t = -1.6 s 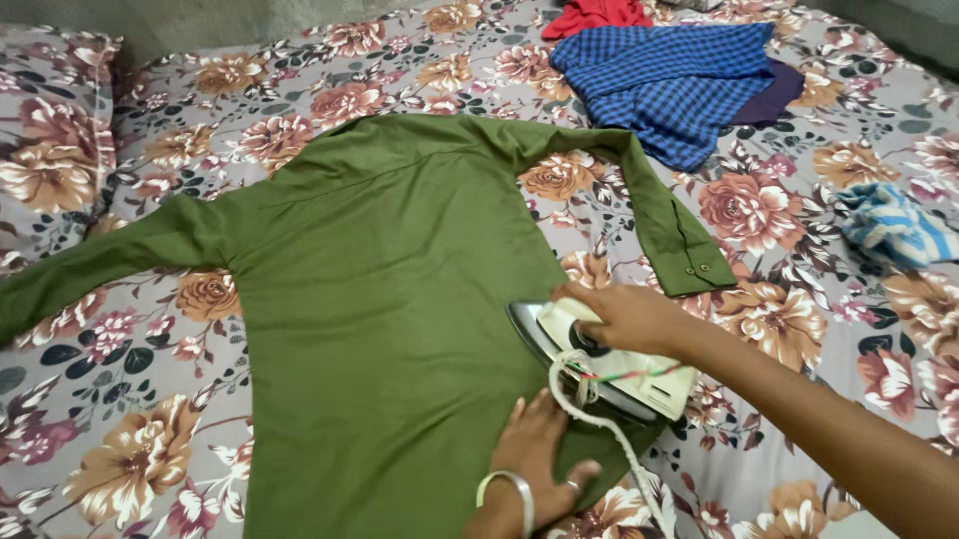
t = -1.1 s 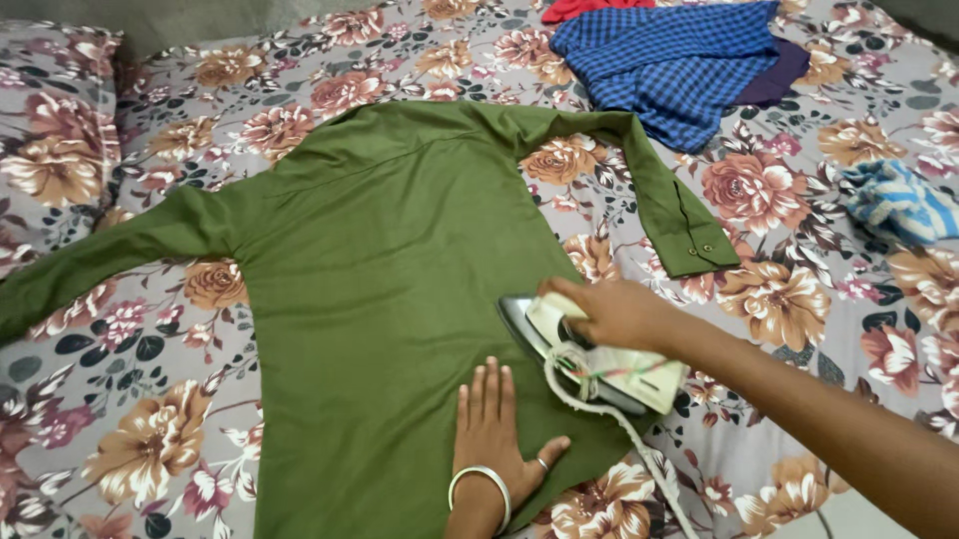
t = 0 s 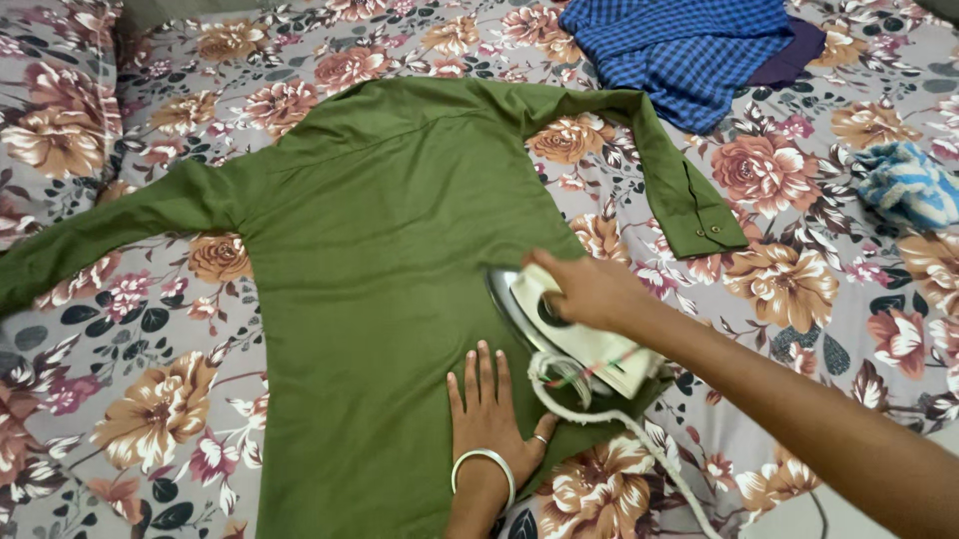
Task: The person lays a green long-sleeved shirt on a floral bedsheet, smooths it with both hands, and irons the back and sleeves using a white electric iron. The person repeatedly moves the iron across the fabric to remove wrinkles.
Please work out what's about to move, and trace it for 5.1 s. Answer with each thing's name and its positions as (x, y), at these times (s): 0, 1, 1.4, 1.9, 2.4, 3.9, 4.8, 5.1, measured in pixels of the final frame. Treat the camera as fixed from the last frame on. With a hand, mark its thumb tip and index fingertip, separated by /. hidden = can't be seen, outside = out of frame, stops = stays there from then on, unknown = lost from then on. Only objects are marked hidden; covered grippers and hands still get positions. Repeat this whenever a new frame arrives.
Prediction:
white electric iron: (575, 332) (509, 331) (465, 333) (437, 358) (382, 354) (334, 428) (489, 406) (503, 361)
left hand: (556, 418)/(496, 352) (475, 401)/(409, 354) (463, 414)/(384, 370) (443, 412)/(340, 384) (373, 420)/(280, 411) (335, 476)/(224, 480) (425, 437)/(367, 398) (464, 443)/(395, 386)
right hand: (547, 301)/(532, 263) (478, 308)/(458, 278) (436, 314)/(419, 280) (405, 333)/(380, 301) (347, 336)/(320, 304) (308, 429)/(270, 401) (450, 380)/(440, 332) (479, 335)/(470, 290)

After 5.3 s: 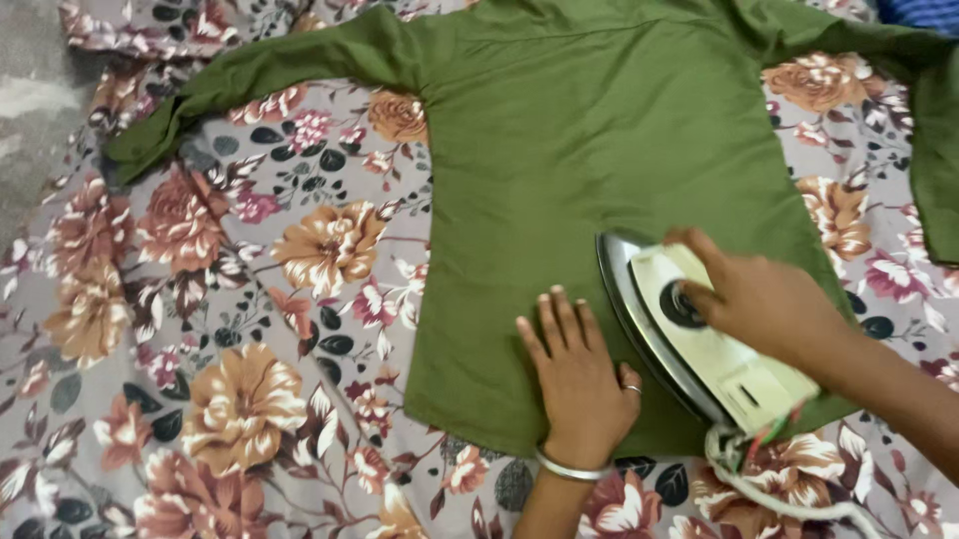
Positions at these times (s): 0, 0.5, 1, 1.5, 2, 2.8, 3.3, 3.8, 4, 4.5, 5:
white electric iron: (704, 332) (745, 290) (776, 277) (825, 275) (858, 288) (880, 296) (742, 181) (770, 213) (785, 258) (752, 256) (733, 256)
left hand: (628, 371)/(579, 299) (680, 377)/(640, 309) (684, 377)/(645, 311) (690, 375)/(648, 311) (690, 373)/(650, 308) (708, 286)/(665, 220) (710, 302)/(681, 226) (716, 306)/(676, 241) (733, 317)/(682, 246) (739, 328)/(666, 258) (694, 324)/(619, 262)
right hand: (684, 290)/(679, 237) (732, 248)/(733, 198) (767, 235)/(775, 186) (827, 228)/(843, 186) (854, 236)/(869, 194) (874, 240)/(881, 191) (737, 135)/(747, 100) (767, 174)/(768, 124) (765, 221)/(756, 163) (741, 225)/(720, 180) (723, 225)/(700, 183)

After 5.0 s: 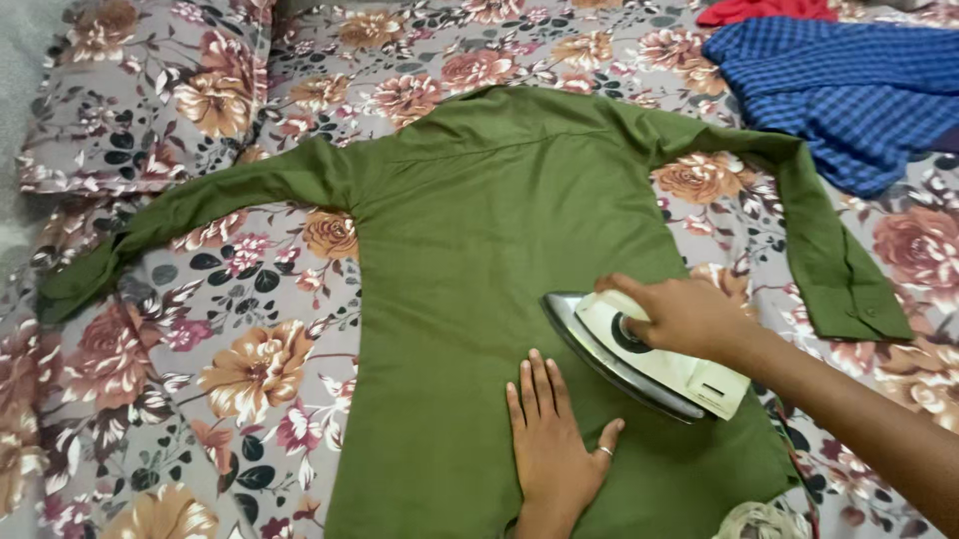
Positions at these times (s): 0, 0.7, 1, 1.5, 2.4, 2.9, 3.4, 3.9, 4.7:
white electric iron: (647, 353) (592, 319) (570, 355) (534, 354) (441, 333) (407, 341) (388, 363) (397, 408) (355, 461)
left hand: (620, 422)/(545, 363) (599, 434)/(529, 377) (567, 432)/(493, 376) (505, 425)/(439, 379) (471, 428)/(403, 391) (423, 434)/(347, 411) (406, 445)/(327, 429) (410, 456)/(317, 429) outside/(233, 474)
right hand: (634, 326)/(611, 287) (576, 284)/(562, 242) (544, 329)/(527, 295) (509, 324)/(496, 292) (405, 308)/(396, 277) (366, 317)/(359, 283) (343, 336)/(336, 300) (358, 388)/(344, 348) (312, 434)/(297, 393)

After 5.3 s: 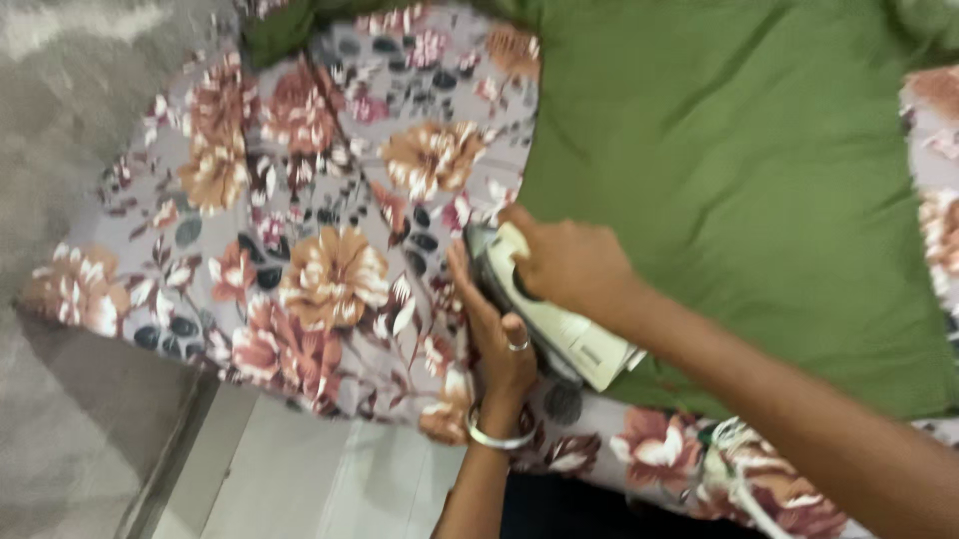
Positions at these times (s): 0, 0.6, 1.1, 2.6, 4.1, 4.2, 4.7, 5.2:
white electric iron: (548, 302) (710, 379) (819, 414) (938, 352) outside (948, 299) (846, 234) (886, 260)
left hand: (516, 323)/(448, 249) (653, 328)/(630, 279) (683, 364)/(643, 295) (837, 368)/(823, 295) (813, 380)/(787, 299) (783, 359)/(749, 281) (752, 279)/(709, 211) (766, 294)/(725, 217)
right hand: (514, 261)/(508, 220) (695, 330)/(707, 282) (810, 367)/(824, 315) (939, 289)/outside outside (944, 238)/outside (850, 174)/(872, 136) (893, 201)/(918, 168)

